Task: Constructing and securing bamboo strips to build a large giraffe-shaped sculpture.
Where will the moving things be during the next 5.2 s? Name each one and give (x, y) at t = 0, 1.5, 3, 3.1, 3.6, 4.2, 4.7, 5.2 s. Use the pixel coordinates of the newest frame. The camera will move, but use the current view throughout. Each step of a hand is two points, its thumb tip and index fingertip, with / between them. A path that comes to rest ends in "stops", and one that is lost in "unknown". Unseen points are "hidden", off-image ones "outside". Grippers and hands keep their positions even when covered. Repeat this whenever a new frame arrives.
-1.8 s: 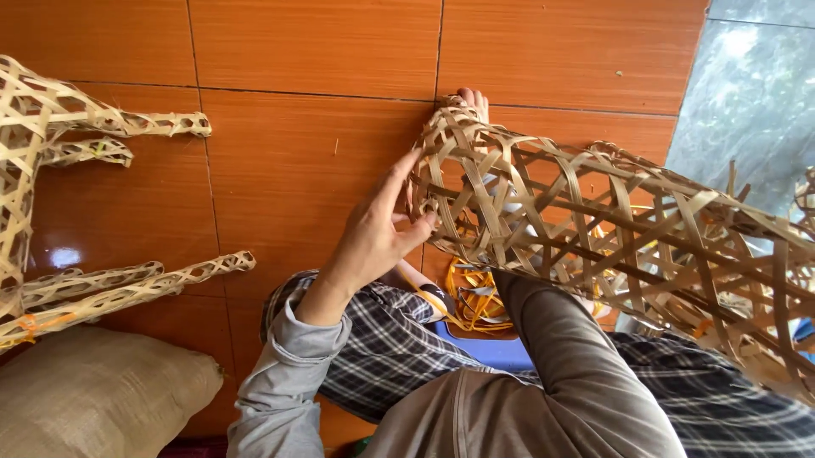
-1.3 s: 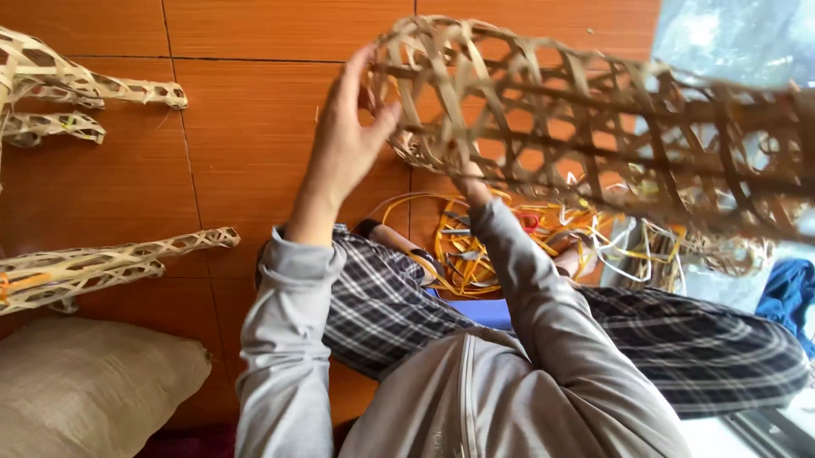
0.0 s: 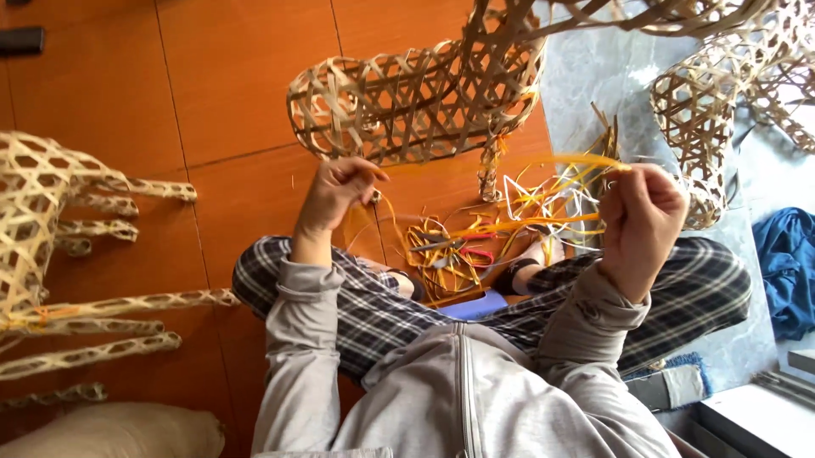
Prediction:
woven bamboo giraffe sculpture: (465, 83) (465, 83) (496, 90) (496, 87) (512, 91) (501, 76) (511, 76) (499, 71)
orange binding strip: (567, 160) (426, 197) (404, 221) (392, 231) stops
left hand: (377, 180)/(386, 185) (373, 187)/(379, 168) (402, 102)/(400, 68) (344, 89)/(338, 50) (405, 195)/(399, 187) (384, 183)/(382, 178) (336, 108)/(343, 107) (345, 90)/(347, 91)
right hand: (629, 169)/(610, 182) (423, 230)/(420, 225) (432, 169)/(409, 156) (435, 184)/(419, 170) (501, 170)/(530, 147) (499, 154)/(509, 141) stops

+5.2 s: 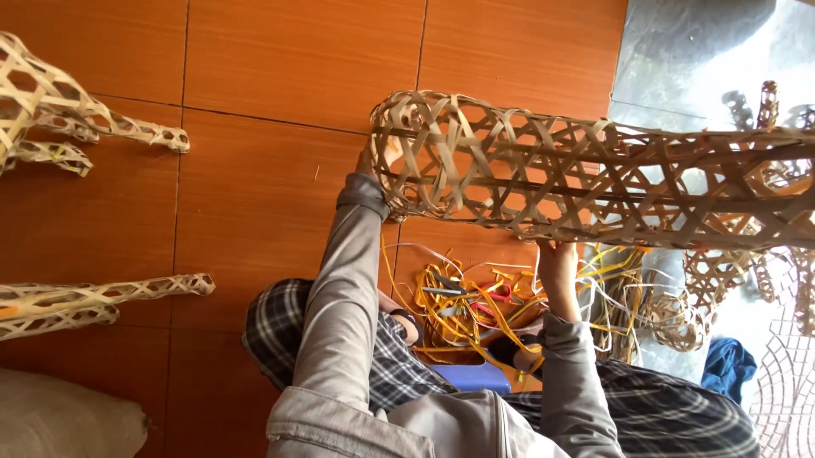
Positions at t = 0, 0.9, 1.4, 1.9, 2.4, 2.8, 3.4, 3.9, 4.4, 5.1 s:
woven bamboo giraffe sculpture: (599, 178) (600, 217) (625, 203) (621, 213) stops
orange binding strip: (388, 270) (388, 270) (388, 270) (431, 290) (451, 304) (502, 315) (509, 321) (478, 337) (474, 328) (504, 307)
left hand: (411, 113)/(410, 111) (392, 222)/(387, 200) (362, 237)/(348, 227) (443, 288)/(434, 281) (456, 320)/(465, 296) (485, 317)/(491, 314) (467, 314)/(469, 309) (482, 349)/(484, 343) (474, 337)/(470, 331) (488, 325)/(498, 312)
right hand: (539, 237)/(551, 225) (545, 262)/(564, 248) (535, 265)/(565, 245) (446, 322)/(442, 304) (458, 320)/(456, 318) (524, 348)/(516, 344) (566, 364)/(553, 364) (484, 366)/(481, 344) (492, 346)/(490, 340) (533, 326)/(539, 323)

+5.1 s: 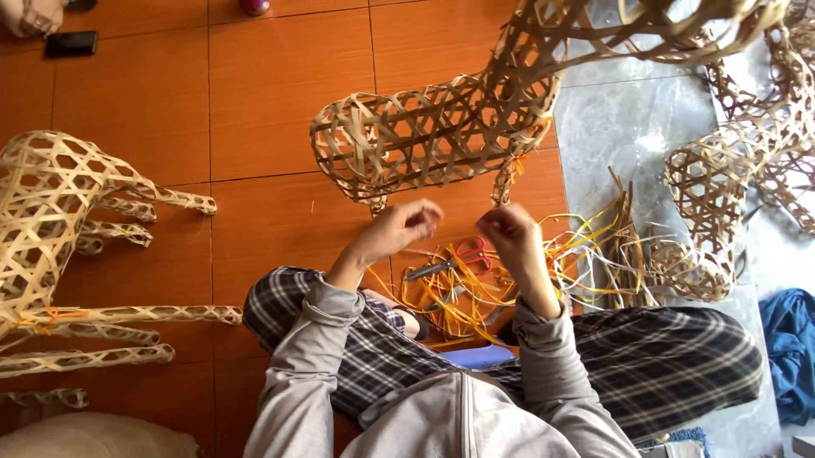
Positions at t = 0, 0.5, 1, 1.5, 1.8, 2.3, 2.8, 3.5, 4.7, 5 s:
woven bamboo giraffe sculpture: (499, 104) (469, 109) (445, 113) (443, 112) (452, 110) (457, 109) (459, 118) (450, 124) (436, 129) (436, 129)
orange binding strip: (458, 225) (492, 180) (463, 192) (489, 177) (466, 163) (451, 154) (451, 163) (457, 172) (470, 210) (467, 207)
left hand: (436, 229)/(442, 219) (490, 176)/(473, 143) (461, 161)/(461, 156) (457, 172)/(455, 165) (449, 175)/(457, 163) (438, 156)/(434, 160) (434, 163)/(431, 165) (435, 187)/(429, 190) (457, 195)/(455, 190) (449, 185)/(449, 181)
right hand: (478, 227)/(483, 223) (465, 223)/(469, 206) (464, 233)/(467, 224) (508, 190)/(515, 195) (476, 169)/(479, 164) (461, 157)/(448, 178) (460, 174)/(453, 165) (475, 179)/(485, 178) (473, 257)/(456, 255) (456, 255)/(445, 247)

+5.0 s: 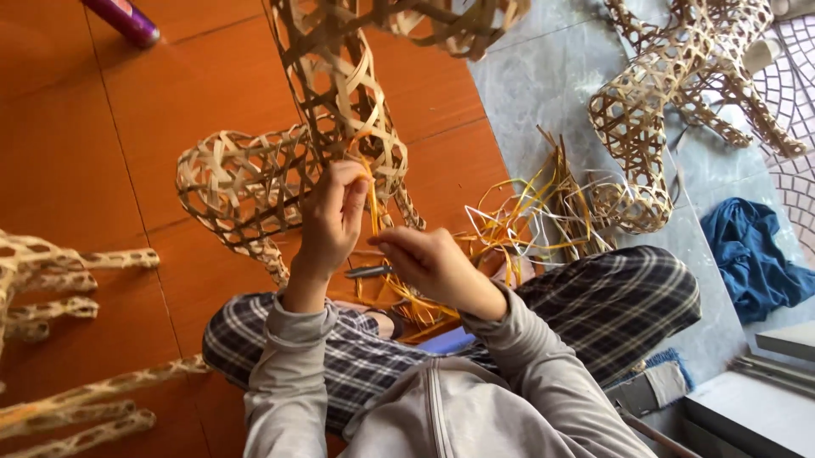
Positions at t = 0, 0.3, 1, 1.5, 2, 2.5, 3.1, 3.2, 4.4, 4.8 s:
woven bamboo giraffe sculpture: (334, 127) (334, 127) (339, 124) (335, 126) (356, 125) (362, 126) (358, 123) (358, 125) (368, 132) (372, 127)
orange binding strip: (372, 204) (353, 230) (331, 233) (357, 232) (342, 240) (350, 231) (397, 185) (402, 188) (389, 217) (392, 206)
left hand: (366, 182)/(364, 178) (366, 198)/(364, 192) (368, 203)/(356, 199) (364, 184)/(353, 181) (352, 179)/(342, 187) (383, 192)/(379, 190) (388, 184)/(377, 177) (389, 185)/(379, 178) (378, 188)/(359, 177) (384, 196)/(379, 191)
right hand: (388, 250)/(376, 245) (378, 323)/(349, 276) (375, 209)/(372, 194) (378, 192)/(356, 170) (398, 164)/(396, 154) (397, 176)/(399, 176) (394, 196)/(394, 187) (392, 200)/(394, 189) (395, 192)/(387, 178) (404, 161)/(400, 152)

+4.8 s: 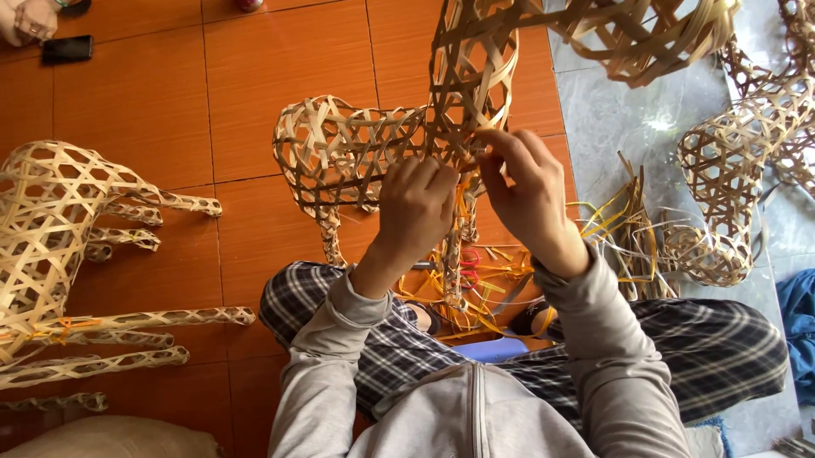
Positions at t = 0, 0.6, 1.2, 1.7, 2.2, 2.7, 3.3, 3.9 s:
woven bamboo giraffe sculpture: (458, 108) (444, 119) (443, 128) (427, 125) (455, 81) (463, 71) (473, 71) (472, 76)
orange binding strip: (461, 191) (452, 184) (380, 171) (381, 156) (382, 141) (392, 125) (393, 122) (399, 125)
red-handled scissors: (448, 266) (448, 266) (448, 266) (439, 262) (434, 259) (483, 260) (440, 195) (444, 188)
left hand: (453, 180)/(449, 174) (455, 173)/(441, 180) (390, 157)/(393, 145) (366, 135)/(375, 139) (396, 134)/(397, 130) (390, 137)/(393, 126) (391, 134)/(402, 138) (392, 134)/(402, 126)
right hand: (486, 148)/(485, 138) (460, 239)/(466, 231) (412, 241)/(419, 223) (471, 261)/(470, 256) (448, 277)/(445, 260) (482, 270)/(480, 264) (454, 221)/(445, 211) (443, 209)/(435, 196)

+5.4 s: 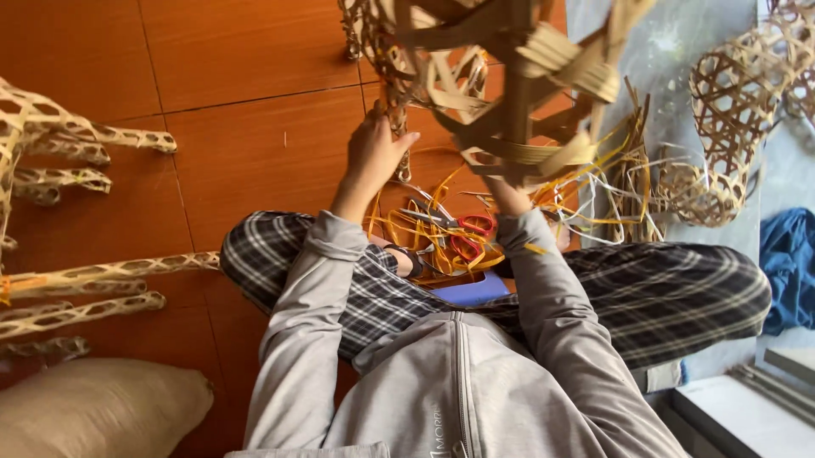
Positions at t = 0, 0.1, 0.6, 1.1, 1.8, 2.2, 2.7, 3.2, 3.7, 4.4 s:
woven bamboo giraffe sculpture: (471, 64) (475, 68) (446, 79) (469, 57) outside outside outside outside outside outside
orange binding strip: hidden hidden hidden hidden (498, 197) (495, 198) (492, 201) (491, 200) (440, 156) (440, 154)
left hand: (415, 138)/(387, 110) (408, 134)/(382, 108) (386, 126)/(378, 115) (398, 146)/(377, 125) (397, 136)/(379, 134) (398, 137)/(379, 140) (398, 134)/(376, 124) (391, 132)/(370, 113) (451, 131)/(441, 64) (424, 117)/(439, 77)
right hand: (491, 136)/(477, 129) (477, 130)/(467, 118) (456, 127)/(455, 93) (458, 144)/(459, 125) (469, 214)/(474, 216) (469, 214)/(472, 216) (468, 216)/(471, 220) (467, 216)/(472, 219) (449, 165)/(452, 169) (449, 171)/(448, 168)

